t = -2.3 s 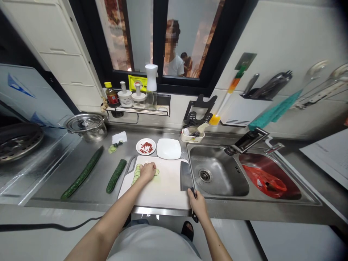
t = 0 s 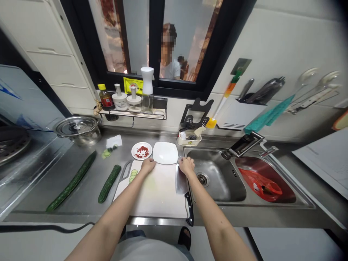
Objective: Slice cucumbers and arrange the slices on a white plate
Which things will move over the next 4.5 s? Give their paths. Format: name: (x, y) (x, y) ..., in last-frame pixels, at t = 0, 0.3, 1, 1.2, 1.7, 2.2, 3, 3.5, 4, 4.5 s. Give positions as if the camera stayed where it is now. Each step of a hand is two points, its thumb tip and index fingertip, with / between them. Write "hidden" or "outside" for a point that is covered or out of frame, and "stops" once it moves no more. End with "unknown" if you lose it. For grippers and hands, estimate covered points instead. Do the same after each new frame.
white square plate: (165, 153) (166, 153) (166, 157) (163, 166) (156, 181) stops
thin cucumber slice: hidden hidden hidden hidden hidden hidden (128, 200) (128, 199) (129, 198) (149, 180)
left hand: (155, 162)/(154, 162) (155, 161)/(156, 164) (154, 165)/(153, 167) (149, 176)/(148, 178) (142, 193)/(138, 197) (141, 196)/(138, 199) (127, 196)/(126, 198) (126, 199)/(123, 198) (130, 197)/(127, 199) (148, 181)/(144, 181)
right hand: (180, 160)/(181, 161) (177, 158)/(180, 160) (180, 164)/(181, 166) (177, 174)/(178, 176) (171, 190)/(173, 194) (170, 193)/(171, 196) (176, 189)/(174, 190) (174, 189)/(172, 193) (173, 188)/(171, 192) (159, 180)/(156, 177)

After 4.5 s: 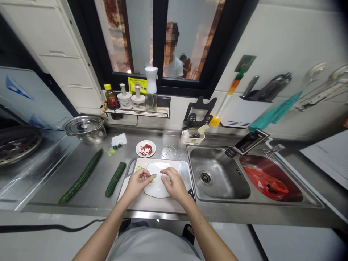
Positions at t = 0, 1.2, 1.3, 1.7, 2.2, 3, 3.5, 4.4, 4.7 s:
thin cucumber slice: (153, 176) (156, 175) (156, 175) (158, 174) (160, 175) (160, 168) stops
left hand: (152, 177)/(149, 177) (158, 176)/(156, 169) (158, 176)/(156, 168) (159, 175)/(156, 167) (159, 172)/(157, 166) (158, 169)/(158, 166) stops

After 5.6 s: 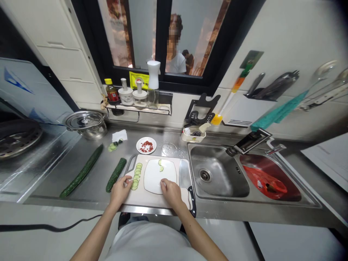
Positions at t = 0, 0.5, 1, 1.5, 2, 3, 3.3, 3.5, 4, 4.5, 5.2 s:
thin cucumber slice: (134, 188) (134, 186) (137, 185) (156, 167) (158, 169) (155, 167) (155, 167) (156, 167) (160, 167) (160, 164) (160, 164)
left hand: (131, 180)/(131, 178) (133, 187)/(130, 186) (137, 185)/(134, 186) (154, 167)/(151, 167) (155, 165)/(153, 165) (157, 169)/(155, 161) (158, 169)/(155, 159) (158, 169)/(156, 159) (158, 166)/(156, 163) stops
right hand: (163, 182)/(161, 183) (165, 185)/(162, 187) (165, 184)/(162, 186) (161, 167)/(159, 163) (161, 164)/(159, 168) (160, 169)/(159, 171) (160, 170)/(159, 172) (160, 170)/(159, 172) (162, 165)/(162, 168) (163, 163)/(162, 164) (163, 163)/(162, 164)

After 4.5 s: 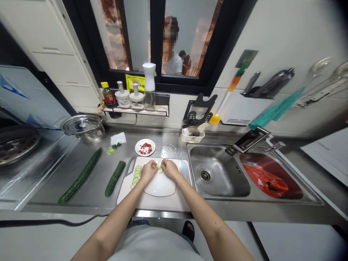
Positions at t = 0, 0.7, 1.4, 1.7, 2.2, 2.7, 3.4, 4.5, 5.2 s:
left hand: (155, 168)/(156, 166) (155, 167)/(156, 166) (158, 165)/(157, 165) (159, 166)/(157, 165) (158, 166)/(156, 166) (158, 166)/(156, 165) (158, 166)/(156, 166) (157, 164)/(155, 165) (131, 176)/(130, 177)
right hand: (163, 165)/(161, 166) (162, 165)/(161, 165) (165, 165)/(167, 164) (166, 166)/(168, 164) (166, 166)/(168, 164) (166, 166)/(168, 164) (164, 168)/(166, 167) (165, 171)/(167, 172) (170, 176)/(171, 180)

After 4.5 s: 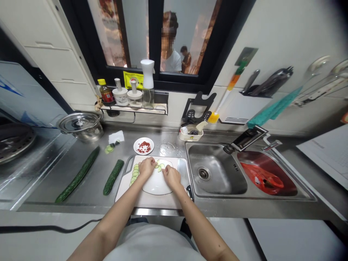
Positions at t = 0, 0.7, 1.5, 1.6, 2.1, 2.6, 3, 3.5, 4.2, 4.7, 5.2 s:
thin cucumber slice: (133, 183) (133, 183) (133, 184) (134, 185) (145, 181) (156, 182) (159, 177) (159, 181) (160, 181) (160, 180) (163, 179)
left hand: (156, 163)/(154, 163) (130, 175)/(129, 176) (131, 185)/(130, 186) (130, 185)/(131, 186) (144, 179)/(141, 181) (156, 178)/(154, 178) (157, 176)/(155, 177) (160, 178)/(160, 175) (160, 180)/(159, 173) (160, 179)/(158, 171) (163, 177)/(164, 168)
right hand: (164, 169)/(166, 171) (168, 175)/(169, 179) (171, 178)/(171, 182) (171, 179)/(171, 182) (167, 177)/(166, 179) (158, 180)/(158, 181) (162, 176)/(162, 179) (163, 181)/(161, 184) (163, 180)/(161, 181) (162, 180)/(160, 180) (166, 178)/(166, 181)

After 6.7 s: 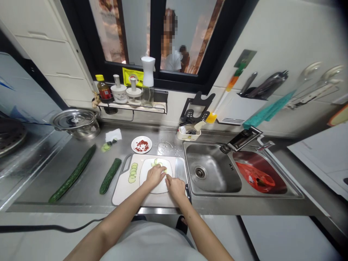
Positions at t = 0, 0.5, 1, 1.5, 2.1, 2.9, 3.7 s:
left hand: (165, 172)/(166, 169) (165, 172)/(166, 169) (165, 172)/(166, 169) (165, 172)/(166, 169) (165, 172)/(165, 168) (133, 179)/(132, 176) (130, 181)/(127, 178)

